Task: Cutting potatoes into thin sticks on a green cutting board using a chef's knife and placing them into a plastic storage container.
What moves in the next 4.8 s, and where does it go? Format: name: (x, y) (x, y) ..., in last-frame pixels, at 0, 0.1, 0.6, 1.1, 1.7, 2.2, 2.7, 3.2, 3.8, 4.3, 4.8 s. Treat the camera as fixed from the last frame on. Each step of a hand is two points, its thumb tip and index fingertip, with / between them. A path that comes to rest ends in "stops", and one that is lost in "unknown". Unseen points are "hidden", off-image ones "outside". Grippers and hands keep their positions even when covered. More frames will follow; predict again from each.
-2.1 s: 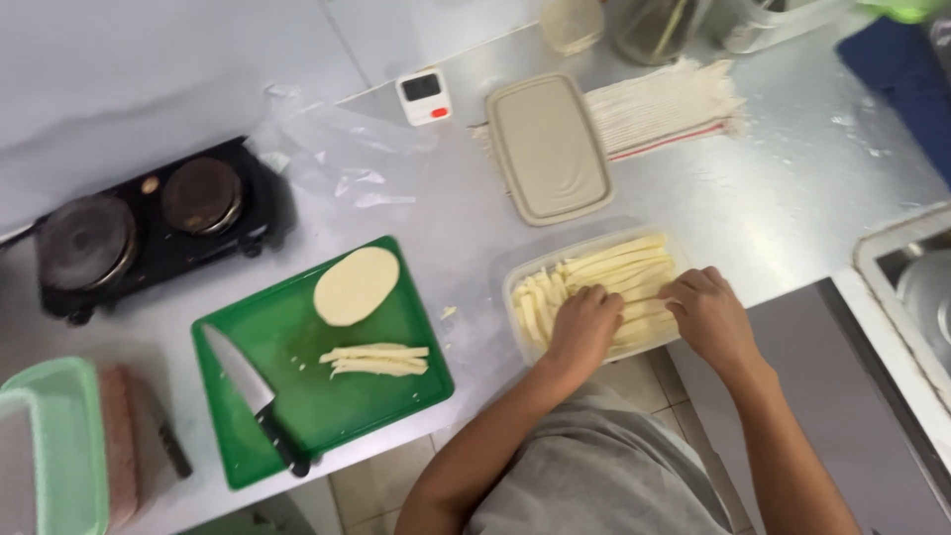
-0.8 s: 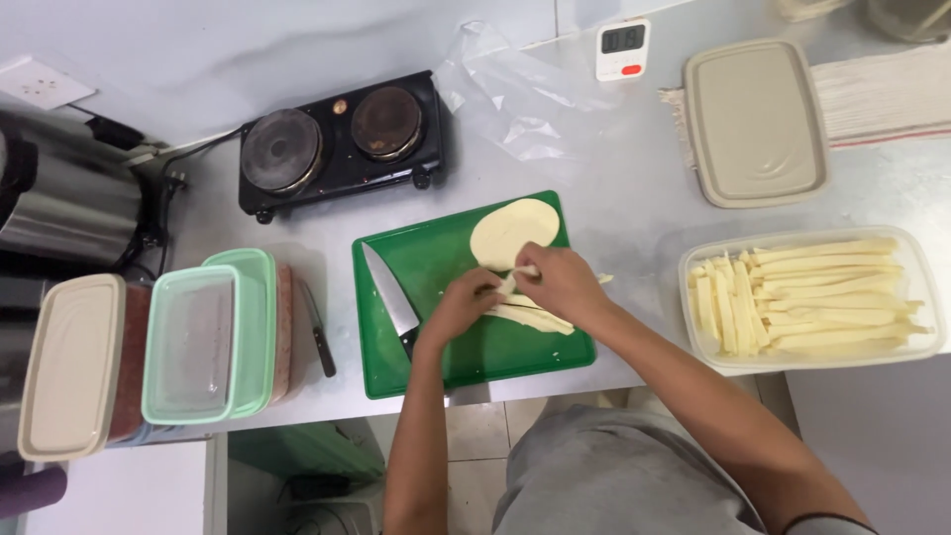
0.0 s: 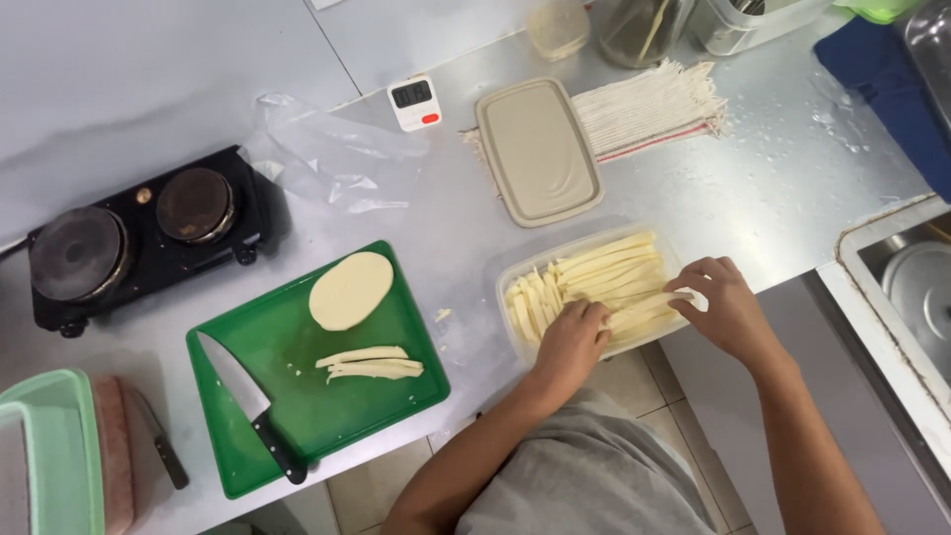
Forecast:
pale yellow stick: (377, 366) (377, 366) (377, 366) (368, 374) (587, 330) (615, 330) hidden hidden hidden hidden hidden
pale yellow stick: (363, 355) (363, 355) (363, 355) (363, 355) (363, 355) (363, 355) (362, 363) (346, 368) (562, 329) (595, 249) hidden
left hand: (606, 334)/(603, 321) (603, 333)/(602, 316) (360, 358)/(357, 346) (344, 381)/(337, 372) (554, 351)/(555, 338) (571, 352)/(582, 345) (334, 375)/(331, 363) (334, 378)/(330, 370) (521, 348)/(520, 337) (560, 272)/(561, 260) (451, 315)/(450, 304)
right hand: (674, 303)/(669, 286) (673, 301)/(670, 285) (507, 346)/(501, 332) (404, 375)/(400, 365) (620, 323)/(617, 312) (661, 313)/(654, 310) (417, 378)/(412, 362) (381, 369)/(376, 362) (605, 323)/(607, 308) (628, 238)/(630, 232) (541, 292)/(541, 290)

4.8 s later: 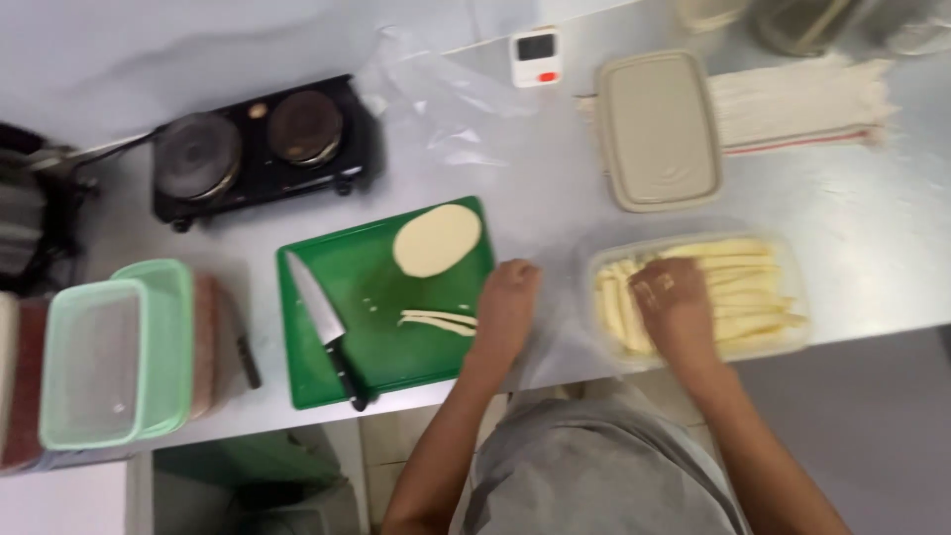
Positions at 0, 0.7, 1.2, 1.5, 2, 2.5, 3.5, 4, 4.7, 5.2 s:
black-handled chef's knife: (327, 330) (327, 330) (327, 330) (327, 330) (327, 330) (327, 330) (327, 330) (327, 330) (327, 330) (316, 354)
pale yellow stick: (443, 315) (435, 307) (675, 282) (734, 260) hidden hidden hidden hidden hidden hidden
left hand: (533, 287)/(534, 275) (422, 320)/(418, 308) (630, 302)/(628, 286) (692, 276)/(690, 266) (452, 301)/(448, 291) (429, 333)/(429, 325) (663, 289)/(662, 275) (554, 288)/(561, 273) (603, 321)/(616, 301) (316, 426)/(306, 416)
right hand: (636, 285)/(637, 282) (446, 316)/(435, 306) (725, 273)/(735, 258) (781, 259)/(792, 251) (594, 307)/(592, 297) (478, 341)/(474, 333) (770, 275)/(775, 265) (764, 288)/(771, 275) (721, 338)/(718, 325) (369, 416)/(355, 383)

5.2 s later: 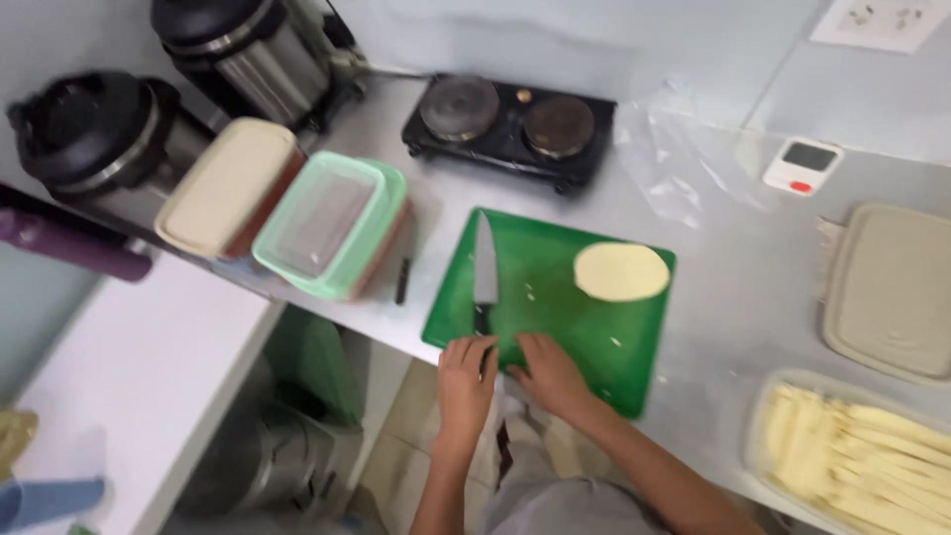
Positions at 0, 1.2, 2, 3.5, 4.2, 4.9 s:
black-handled chef's knife: (484, 296) (686, 437) (608, 375) (575, 354) (622, 353) (626, 352)
oval pale yellow slab: (621, 272) (630, 276) (540, 302) (524, 293) (546, 291) (546, 291)
left hand: (494, 350)/(492, 338) (624, 279)/(614, 252) (519, 284)/(522, 259) (507, 255)/(520, 240) (580, 267)/(584, 259) (598, 271)/(604, 259)
right hand: (512, 372)/(517, 337) (703, 503)/(703, 472) (623, 392)/(627, 393) (590, 352)/(614, 359) (631, 350)/(656, 346) (642, 349)/(666, 346)

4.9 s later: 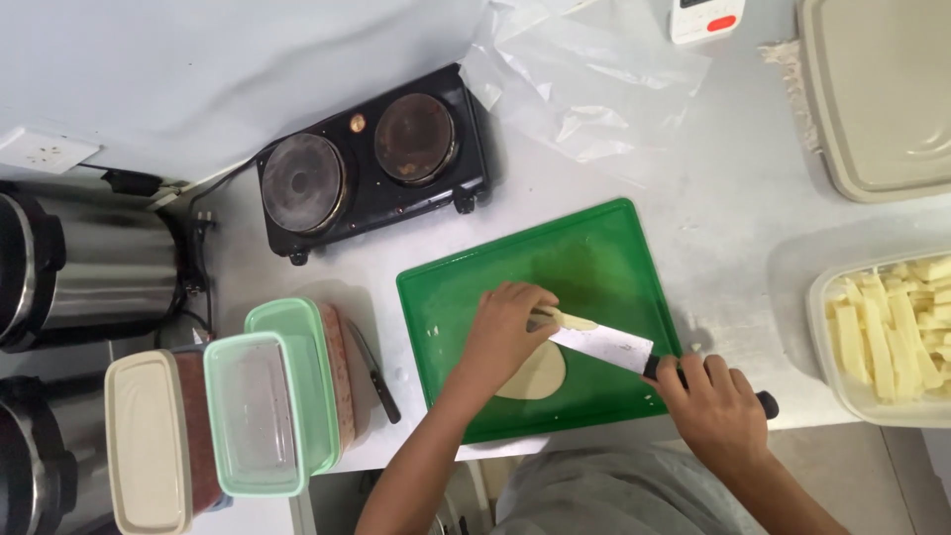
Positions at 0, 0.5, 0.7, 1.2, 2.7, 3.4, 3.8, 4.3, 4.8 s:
black-handled chef's knife: (636, 355) (644, 343) (656, 335) (660, 340) (644, 344) (573, 369) (583, 369) (581, 367) (595, 357)
oval pale yellow slab: (523, 366) (523, 366) (523, 366) (523, 366) (523, 366) (504, 370) (506, 374) stops
ragged pale yellow strip: (562, 318) (573, 308) (584, 300) (586, 305) (549, 281) stops
left hand: (552, 327)/(549, 310) (575, 319)/(574, 305) (585, 310)/(583, 295) (592, 315)/(588, 299) (470, 292)/(467, 283) (453, 362)/(459, 333) (456, 360)/(459, 338) (466, 376)/(470, 345) (534, 396)/(523, 365)
right hand: (649, 379)/(674, 364) (654, 367)/(682, 358) (661, 358)/(688, 350) (665, 363)/(692, 355) (682, 378)/(686, 395) (598, 396)/(626, 387) (601, 395)/(628, 380) (592, 386)/(627, 376) (616, 382)/(641, 369)

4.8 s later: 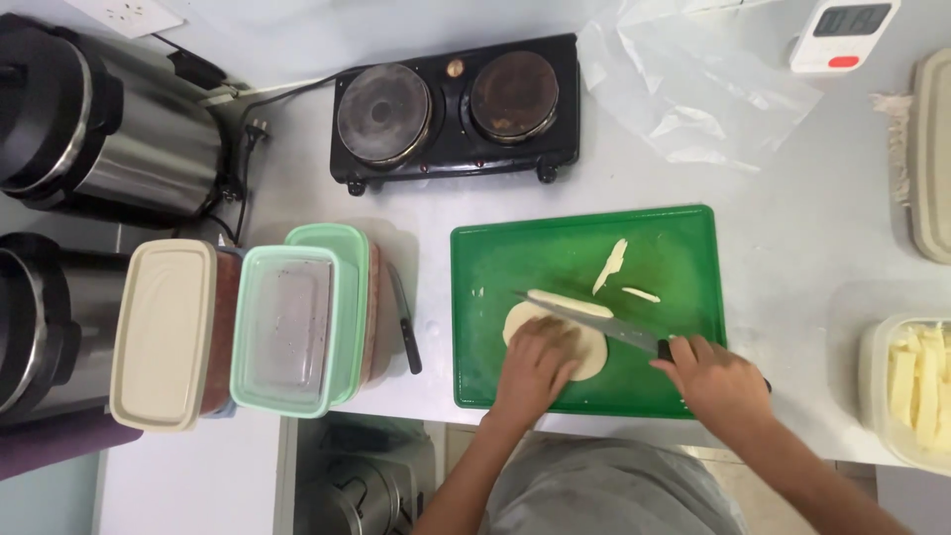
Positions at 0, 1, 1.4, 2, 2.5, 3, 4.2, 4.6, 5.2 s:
black-handled chef's knife: (639, 340) (716, 358) (717, 355) (711, 398) (654, 373) (616, 353) (610, 353) (618, 347) (711, 358)
pale yellow stick: (571, 303) (639, 314) (644, 314) (665, 271) (662, 261) stops
pale yellow stick: hidden hidden hidden hidden hidden hidden (548, 309) (548, 309) (652, 314)
left hand: (578, 364)/(575, 332) (638, 323)/(642, 305) (653, 322)/(661, 307) (675, 279)/(685, 267) (538, 281)/(538, 262) (486, 336)/(505, 299) (558, 363)/(552, 331) (559, 364)/(552, 335) (624, 309)/(631, 297)
right hand: (656, 367)/(685, 359) (725, 384)/(750, 372) (728, 383)/(755, 375) (728, 426)/(750, 420) (681, 397)/(705, 395) (636, 377)/(662, 371) (620, 376)/(653, 372) (638, 372)/(665, 367) (725, 387)/(753, 387)

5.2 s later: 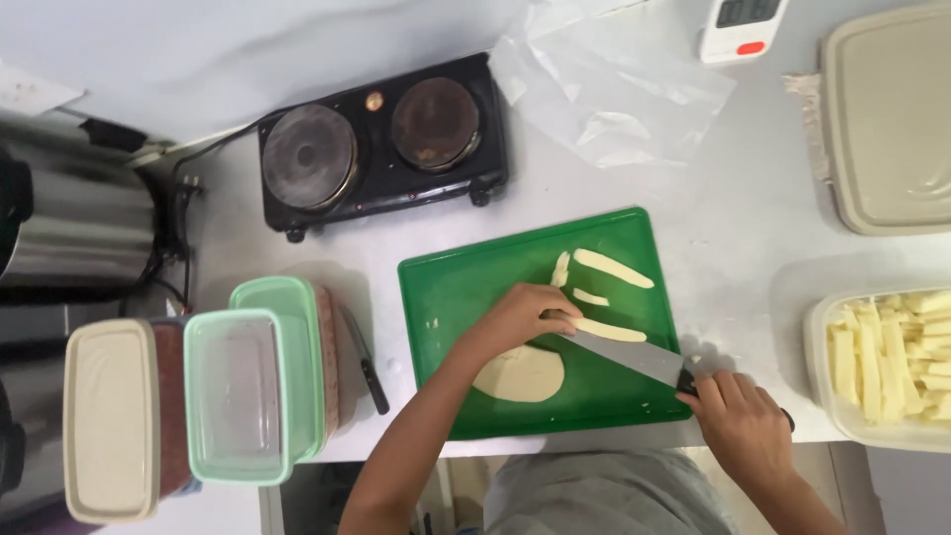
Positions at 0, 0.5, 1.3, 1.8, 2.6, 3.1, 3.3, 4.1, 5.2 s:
black-handled chef's knife: (664, 367) (675, 365) (663, 383) (574, 379) (576, 377) (567, 371) (567, 361) (673, 373) (668, 393)
oval pale yellow slab: (516, 372) (516, 372) (516, 372) (496, 367) (493, 373) (498, 372) (490, 371) (515, 367) (515, 367)
pale yellow stick: (603, 328) (612, 328) (608, 290) stops
pale yellow stick: hidden hidden hidden hidden hidden (498, 349) (519, 345) (609, 330) (593, 290)
left hand: (573, 331)/(579, 316) (609, 335)/(607, 323) (563, 257)/(542, 232) (436, 355)/(444, 331) (444, 367)/(447, 339) (451, 375)/(453, 346) (508, 401)/(499, 369) (580, 320)/(582, 319) (598, 275)/(569, 253)
right hand: (681, 395)/(707, 392) (688, 391)/(715, 385) (686, 410)/(713, 410) (599, 404)/(621, 395) (593, 404)/(623, 395) (579, 395)/(612, 387) (589, 380)/(617, 374) (683, 396)/(720, 399) (689, 418)/(716, 411)

